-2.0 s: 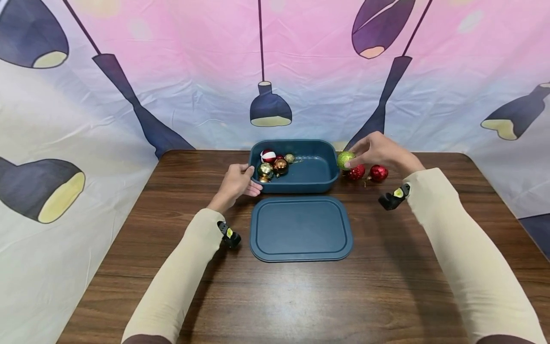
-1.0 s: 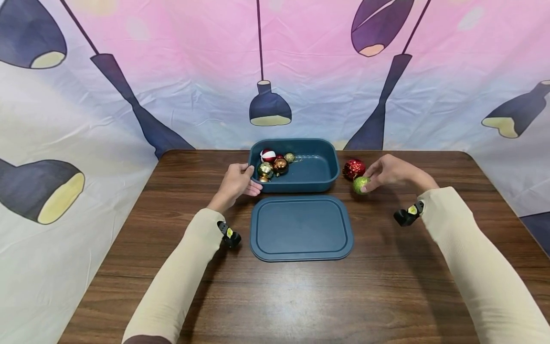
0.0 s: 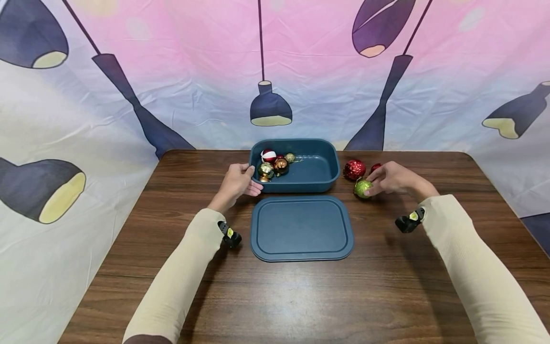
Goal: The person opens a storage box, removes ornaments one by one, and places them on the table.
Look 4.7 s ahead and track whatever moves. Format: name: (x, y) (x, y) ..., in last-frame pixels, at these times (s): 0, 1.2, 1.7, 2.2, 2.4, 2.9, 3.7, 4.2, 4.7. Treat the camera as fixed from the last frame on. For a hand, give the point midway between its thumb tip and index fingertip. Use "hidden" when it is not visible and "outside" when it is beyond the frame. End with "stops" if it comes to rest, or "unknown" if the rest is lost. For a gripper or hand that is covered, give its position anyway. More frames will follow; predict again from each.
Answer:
shiny bronze textured ball ornament: (280, 166) (280, 166) (280, 166) (280, 166) (280, 166) (281, 165) (282, 164) (292, 157) (307, 146)
right hand: (360, 187) (343, 162) (308, 169) (283, 166) (278, 164) (275, 163) (274, 162) (284, 156) (300, 143)

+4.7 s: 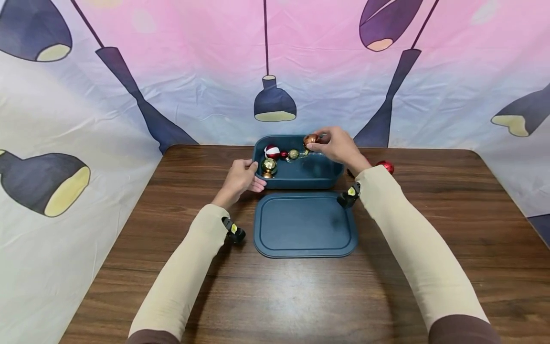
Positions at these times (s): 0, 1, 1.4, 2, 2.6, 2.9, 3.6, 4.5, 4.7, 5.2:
shiny bronze textured ball ornament: (311, 142) (366, 143) (385, 150) (401, 168) (403, 177) (403, 178) (404, 179) (409, 182) stops
right hand: (304, 140) (360, 140) (378, 147) (396, 164) (399, 173) (399, 173) (400, 171) (354, 151) (334, 153) (294, 165)

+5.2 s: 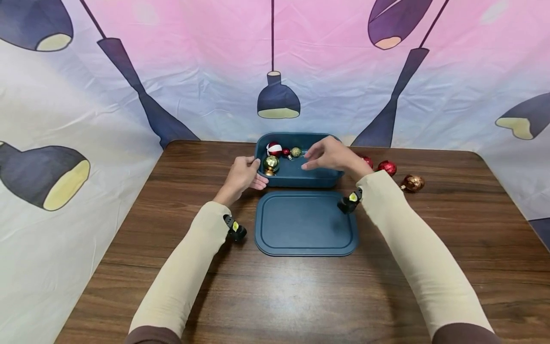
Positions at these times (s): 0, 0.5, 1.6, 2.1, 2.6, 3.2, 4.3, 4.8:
small matte copper ball ornament: (270, 173) (270, 173) (269, 172) (270, 171) (279, 169) (303, 158) (362, 156) (383, 166)
right hand: (297, 163) (275, 171) (263, 173) (263, 172) (272, 168) (297, 156) (357, 154) (377, 164)

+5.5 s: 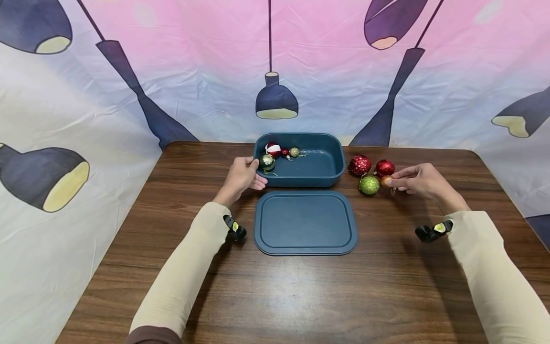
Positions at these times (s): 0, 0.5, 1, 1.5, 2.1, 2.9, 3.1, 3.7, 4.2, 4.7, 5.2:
right hand: (382, 180) (381, 185) (382, 184) (384, 175) (362, 160) (296, 159) (285, 162) (264, 162) (260, 160) (257, 161) (261, 160)

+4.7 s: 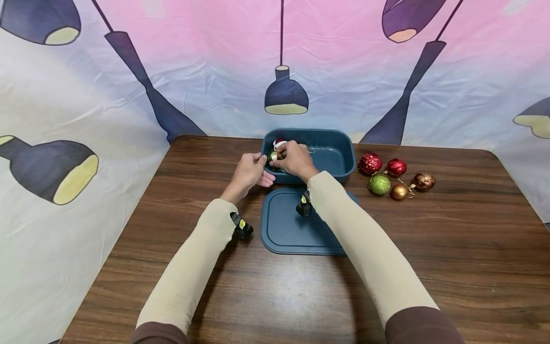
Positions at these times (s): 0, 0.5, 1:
right hand: (265, 158) (269, 156) (277, 150)

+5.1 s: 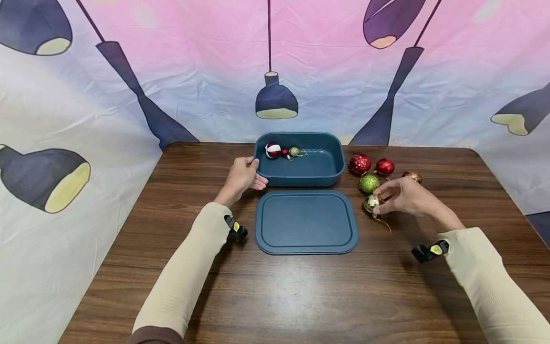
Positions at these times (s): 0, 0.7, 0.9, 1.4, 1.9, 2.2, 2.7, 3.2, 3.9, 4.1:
shiny gold textured ball ornament: (372, 204) (385, 209) stops
right hand: (367, 204) (371, 192) (367, 184) (334, 166) (302, 162) (293, 157) (288, 150) stops

